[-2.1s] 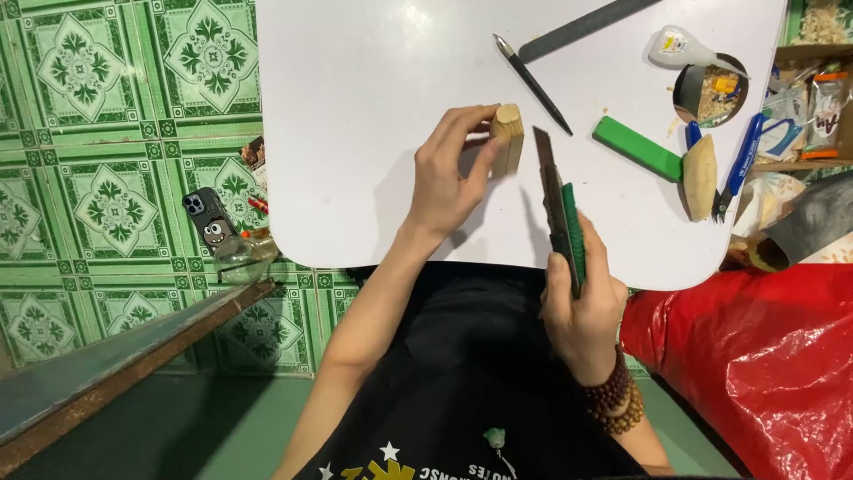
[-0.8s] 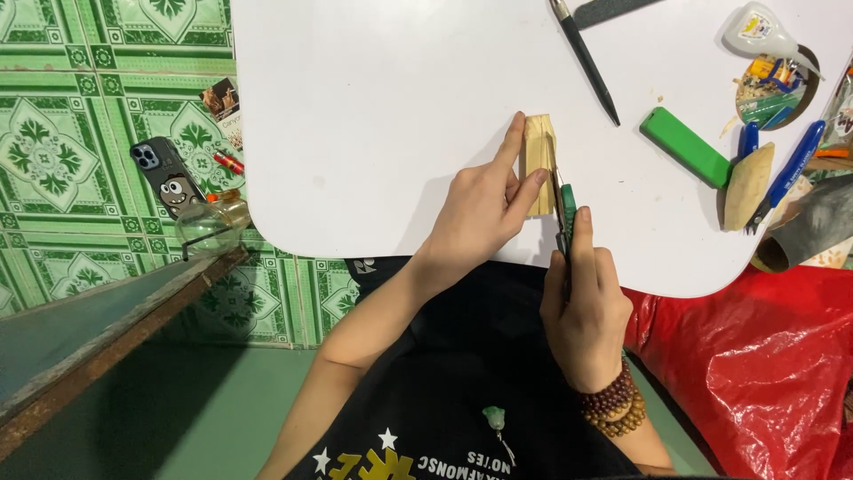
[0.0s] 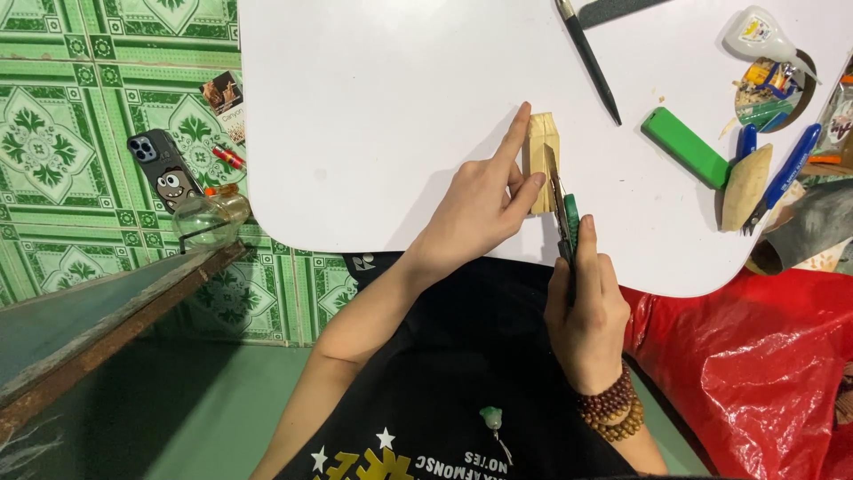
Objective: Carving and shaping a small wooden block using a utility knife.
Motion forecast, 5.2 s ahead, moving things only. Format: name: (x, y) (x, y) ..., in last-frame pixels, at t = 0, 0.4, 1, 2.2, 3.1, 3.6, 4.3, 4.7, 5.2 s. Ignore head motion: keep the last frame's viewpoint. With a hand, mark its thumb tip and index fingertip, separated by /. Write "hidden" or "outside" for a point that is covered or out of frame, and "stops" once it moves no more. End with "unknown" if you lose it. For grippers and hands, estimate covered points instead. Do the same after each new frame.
rectangular wooden block: (542, 163) (541, 162) (540, 158) (539, 162) (537, 143) (536, 137) (538, 137) (538, 135) (544, 157)
green utility knife: (565, 220) (560, 225) (556, 206) (579, 186) (574, 192) (561, 192) (558, 201) (554, 191) (567, 164)
left hand: (540, 179)/(528, 106) (532, 169)/(530, 109) (532, 162)/(527, 110) (520, 166)/(534, 134) (537, 143)/(514, 83) (532, 139)/(509, 82) (536, 141)/(516, 89) (534, 138)/(514, 84) (546, 152)/(525, 89)
right hand: (566, 264)/(584, 221) (560, 268)/(578, 226) (553, 254)/(563, 206) (590, 220)/(592, 167) (576, 226)/(586, 173) (568, 227)/(582, 170) (561, 233)/(581, 175) (558, 225)/(574, 165) (558, 202)/(599, 135)

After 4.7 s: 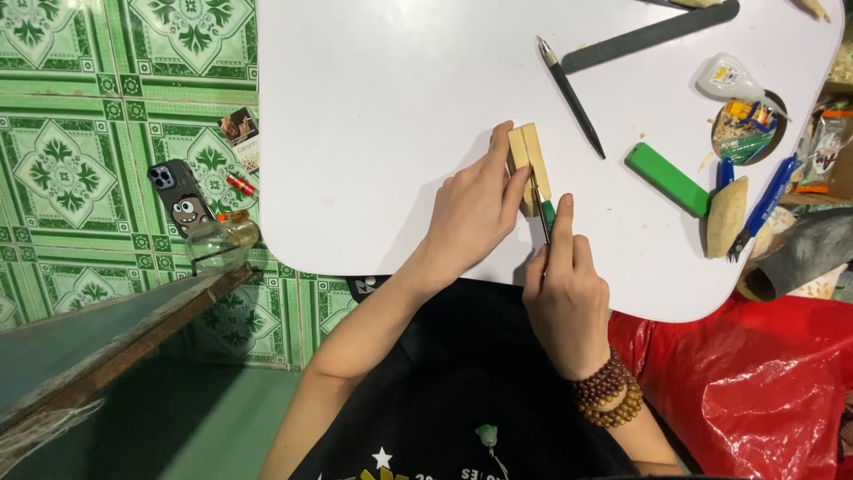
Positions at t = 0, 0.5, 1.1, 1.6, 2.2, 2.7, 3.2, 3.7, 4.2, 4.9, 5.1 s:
rectangular wooden block: (529, 167) (536, 186) (555, 151) outside outside outside outside outside outside outside outside
green utility knife: (545, 217) (557, 193) (681, 132) outside outside (736, 0) outside outside outside outside outside
left hand: (525, 169)/(506, 122) (537, 182)/(517, 126) (565, 134)/(566, 96) outside unknown
right hand: (551, 250)/(564, 194) (549, 228)/(584, 167) (678, 185)/(730, 94) (835, 64)/outside (712, 120)/outside (683, 117)/outside (659, 92)/outside (681, 87)/outside (698, 84)/outside (660, 90)/outside (696, 83)/outside

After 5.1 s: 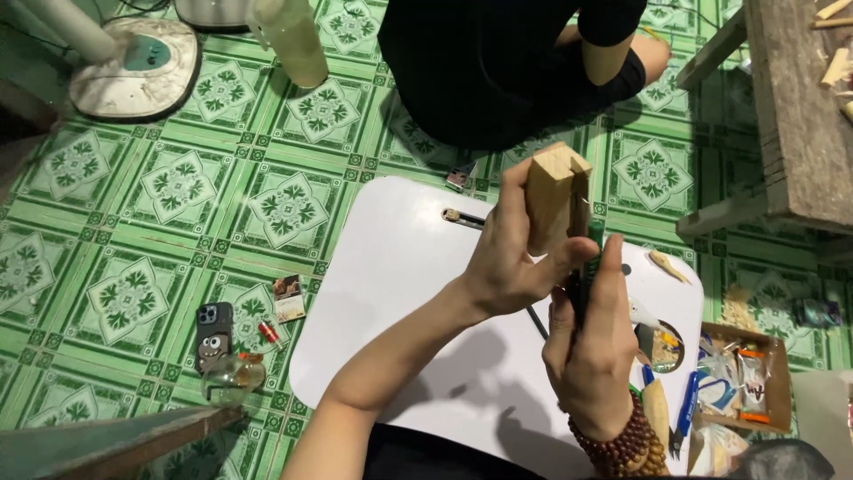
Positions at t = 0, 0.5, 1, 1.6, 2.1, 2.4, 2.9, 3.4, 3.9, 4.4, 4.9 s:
rectangular wooden block: (556, 197) (543, 191) (528, 186) (517, 171) (507, 165) (484, 160) (512, 212) (517, 218) (525, 223) (607, 249) (613, 249)
green utility knife: (585, 243) (564, 264) (559, 264) (553, 267) (547, 266) (623, 299) (579, 270) (622, 262) (604, 277) (687, 271) (669, 249)
left hand: (587, 250)/(555, 163) (597, 246)/(545, 163) (582, 234)/(521, 128) (578, 231)/(517, 112) (563, 228)/(500, 106) (513, 209)/(477, 93) (548, 286)/(528, 141) (549, 256)/(536, 184) (551, 286)/(540, 149) (570, 298)/(606, 202) (544, 279)/(619, 209)
right hand: (569, 298)/(616, 249) (560, 297)/(594, 247) (549, 300)/(586, 249) (543, 307)/(575, 256) (538, 313)/(571, 253) (598, 319)/(642, 252) (587, 297)/(616, 245) (620, 282)/(673, 241) (596, 290)/(629, 243) (617, 272)/(625, 264) (608, 266)/(613, 272)

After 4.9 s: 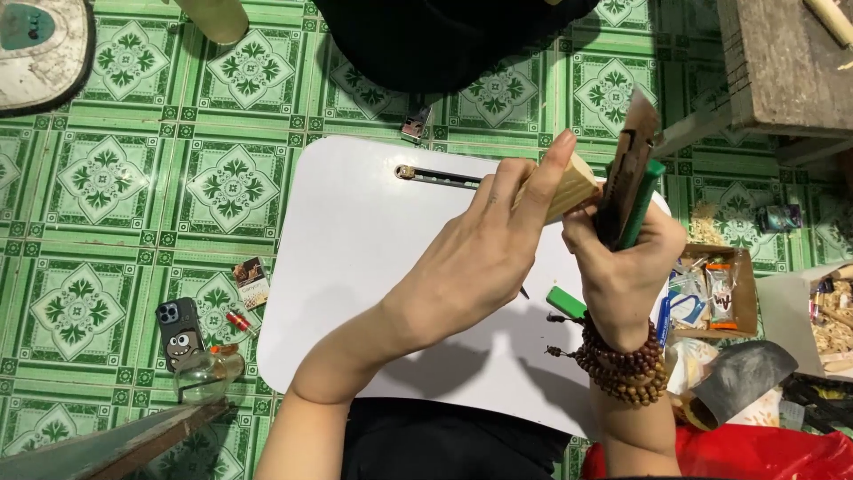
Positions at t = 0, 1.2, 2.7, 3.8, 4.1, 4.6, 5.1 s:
rectangular wooden block: (570, 188) (564, 186) (549, 195) (485, 174) (452, 249) (437, 278) (440, 276)
green utility knife: (630, 180) (719, 178) (712, 169) (651, 204) (595, 255) (489, 324) (479, 324)
left hand: (501, 231)/(572, 141) (567, 223)/(555, 125) (549, 231)/(559, 145) (505, 218)/(489, 135) (445, 265)/(446, 234) (433, 286)/(410, 248) (434, 280)/(428, 242)
right hand: (569, 206)/(574, 212) (625, 197)/(622, 195) (658, 191)/(697, 173) (637, 218)/(650, 180) (593, 279)/(583, 245) (499, 345)/(496, 299) (472, 356)/(485, 292)

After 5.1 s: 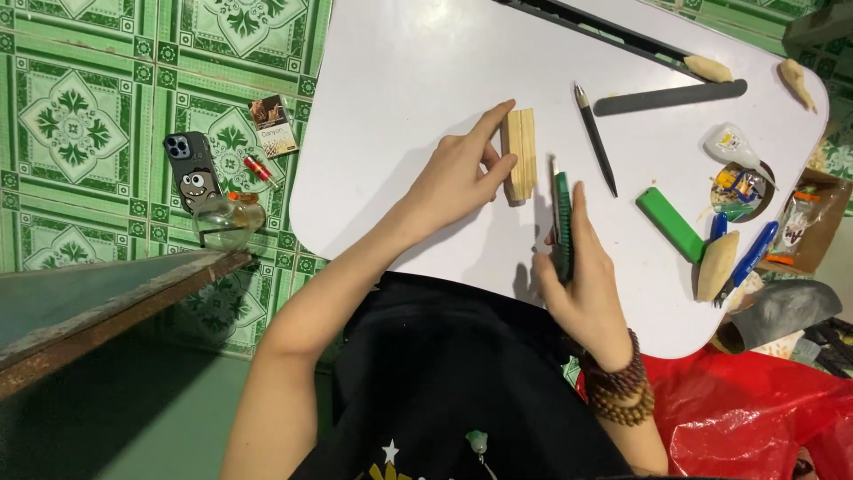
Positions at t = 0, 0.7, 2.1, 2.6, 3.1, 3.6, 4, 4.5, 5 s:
rectangular wooden block: (520, 155) (522, 172) (520, 184) (521, 184) (519, 183) (516, 182) (518, 195) (524, 194) (525, 192)
green utility knife: (561, 221) (579, 230) (565, 224) (570, 235) (573, 248) (609, 261) (567, 216) (555, 212) (555, 210)
left hand: (512, 159)/(511, 108) (509, 178)/(529, 138) (510, 193)/(520, 159) (511, 191)/(520, 160) (511, 191)/(520, 160) (512, 247)/(518, 152) (503, 188)/(542, 153) (511, 195)/(518, 160) (512, 193)/(516, 159)
right hand: (541, 256)/(580, 184) (577, 247)/(587, 215) (560, 238)/(597, 248) (559, 247)/(589, 251) (566, 261)/(589, 263) (598, 273)/(609, 280) (559, 232)/(573, 237) (551, 227)/(567, 226) (552, 226)/(574, 225)

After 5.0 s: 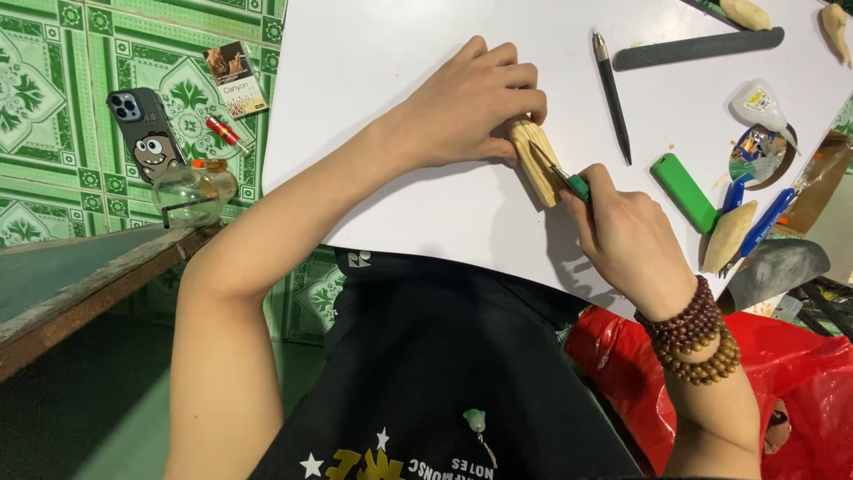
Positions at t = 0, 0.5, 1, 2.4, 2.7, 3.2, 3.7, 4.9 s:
rectangular wooden block: (537, 161) (537, 160) (542, 163) (545, 164) (543, 166) (543, 164) (543, 166) (587, 153)
green utility knife: (570, 181) (570, 180) (574, 180) (594, 222) (593, 225) (592, 227) (596, 231) (605, 202)
left hand: (522, 161)/(529, 122) (521, 160)/(525, 125) (529, 168)/(532, 135) (530, 171)/(541, 135) (526, 171)/(539, 138) (526, 172)/(541, 138) (528, 189)/(552, 135) (572, 164)/(608, 132)
right hand: (567, 199)/(591, 198) (568, 197)/(588, 201) (574, 201)/(605, 203) (590, 237)/(609, 231) (589, 239)/(606, 237) (589, 241)/(609, 240) (588, 245)/(615, 248) (592, 208)/(596, 219)

